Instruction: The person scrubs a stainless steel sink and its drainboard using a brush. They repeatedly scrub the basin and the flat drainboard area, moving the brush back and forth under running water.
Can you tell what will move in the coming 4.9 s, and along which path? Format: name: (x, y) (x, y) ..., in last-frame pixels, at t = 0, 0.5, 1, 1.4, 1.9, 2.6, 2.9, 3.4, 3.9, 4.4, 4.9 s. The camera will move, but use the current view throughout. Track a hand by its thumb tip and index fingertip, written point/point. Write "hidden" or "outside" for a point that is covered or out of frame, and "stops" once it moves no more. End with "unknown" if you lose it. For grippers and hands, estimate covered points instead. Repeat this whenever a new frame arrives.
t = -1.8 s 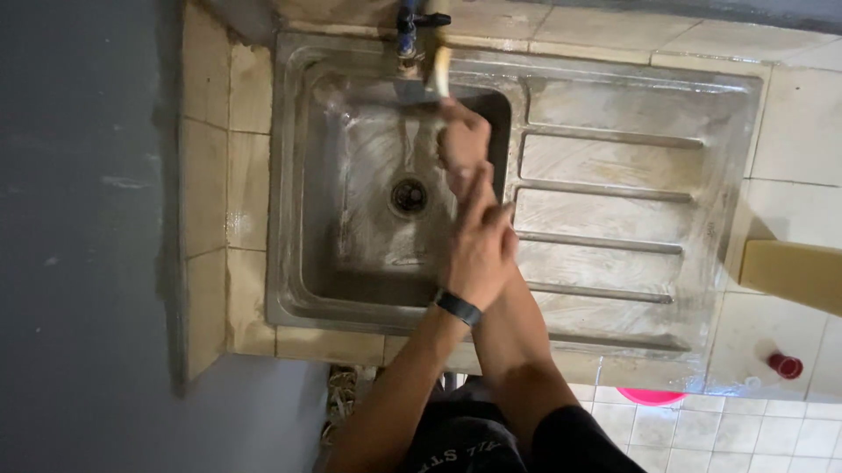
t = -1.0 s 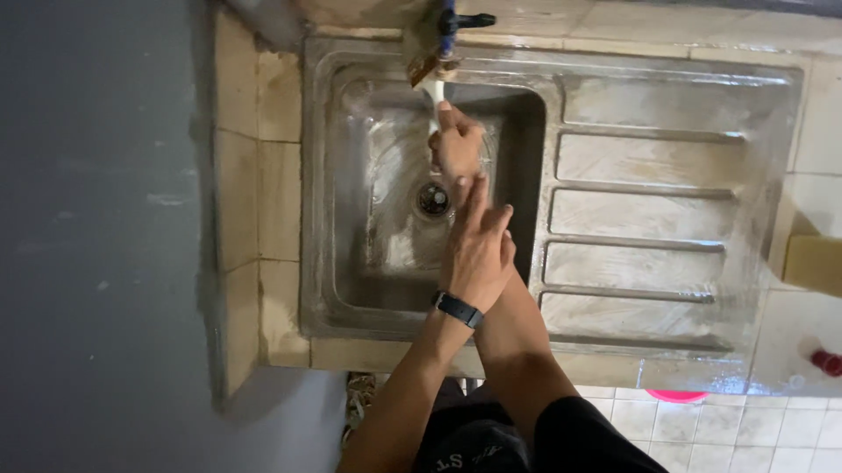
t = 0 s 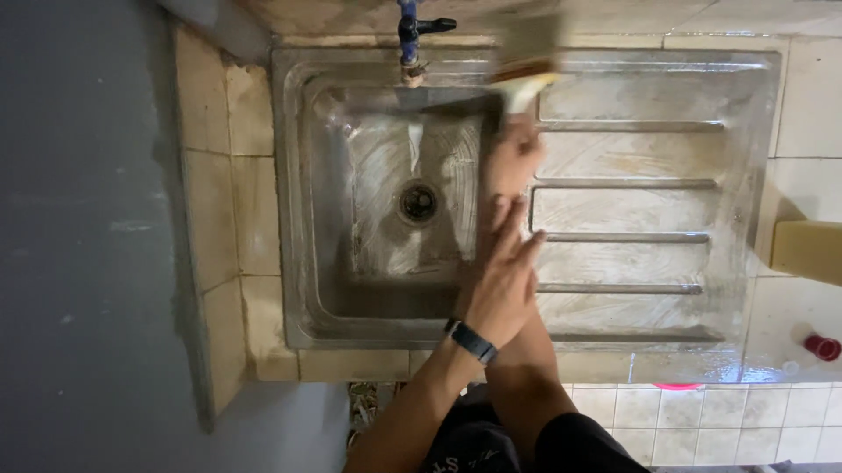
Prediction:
wide paintbrush with cream handle: (524, 79) (539, 68) (449, 68) (339, 81) (346, 71) (353, 85) (345, 65) (415, 99) (511, 110) (545, 114) (611, 71)
left hand: (529, 265)/(540, 234) (524, 253)/(536, 216) (503, 240)/(501, 206) (455, 243)/(444, 213) (420, 234)/(417, 211) (427, 246)/(425, 221) (418, 236)/(408, 203) (448, 261)/(441, 233) (526, 283)/(524, 254) (563, 299)/(566, 271) (703, 285)/(712, 250)
right hand: (506, 120)/(512, 104) (511, 107)/(520, 88) (453, 110)/(446, 95) (367, 127)/(360, 95) (364, 119)/(361, 108) (373, 134)/(372, 107) (362, 116)/(366, 96) (413, 147)/(417, 125) (495, 152)/(495, 155) (543, 153)/(551, 135) (629, 119)/(632, 96)

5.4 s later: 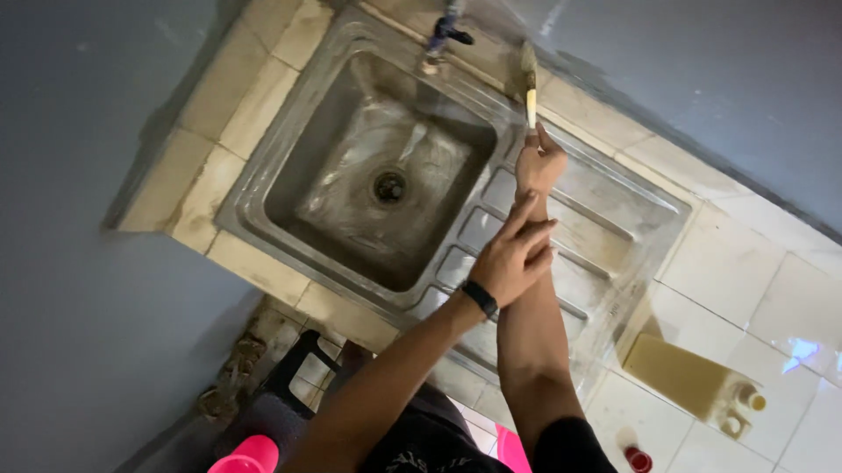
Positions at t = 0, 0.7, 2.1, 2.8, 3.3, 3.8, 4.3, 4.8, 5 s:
wide paintbrush with cream handle: (530, 97) (615, 157) (675, 215) (580, 154) (524, 110) (451, 81) (370, 34) (456, 120) (396, 91)
left hand: (548, 253)/(556, 227) (571, 296)/(584, 272) (594, 333)/(610, 314) (550, 285)/(560, 258) (517, 265)/(529, 246) (432, 206)/(433, 172) (360, 158)/(352, 126) (417, 233)/(421, 204) (407, 226)/(411, 214)
right hand: (538, 138)/(542, 128) (595, 193)/(602, 184) (641, 228)/(628, 225) (574, 173)/(565, 182) (528, 146)/(530, 145) (445, 115)/(451, 106) (365, 72)/(371, 67) (444, 143)/(450, 147) (406, 131)/(410, 132)

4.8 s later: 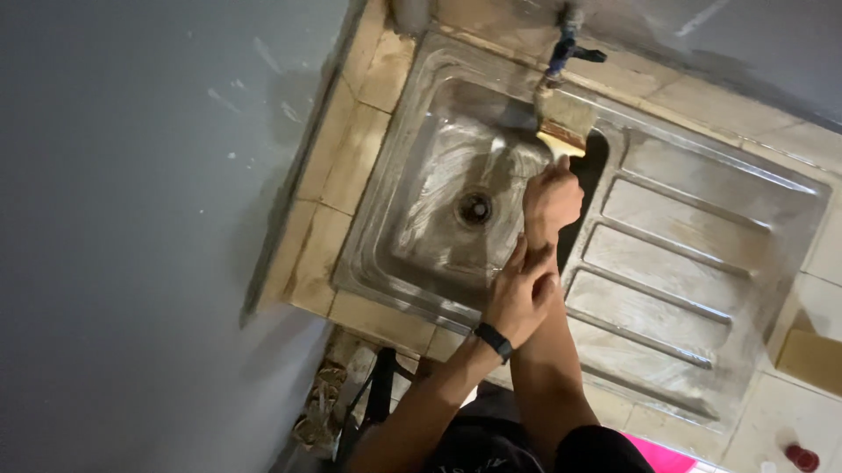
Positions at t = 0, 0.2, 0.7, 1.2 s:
wide paintbrush with cream handle: (562, 138) (491, 112) (659, 165) (557, 124)
left hand: (553, 275)/(555, 244) (549, 272)/(545, 255) (670, 310)/(668, 276) (578, 261)/(573, 228)
right hand: (552, 164)/(552, 166) (506, 154)/(506, 154) (652, 192)/(641, 197) (552, 150)/(549, 152)

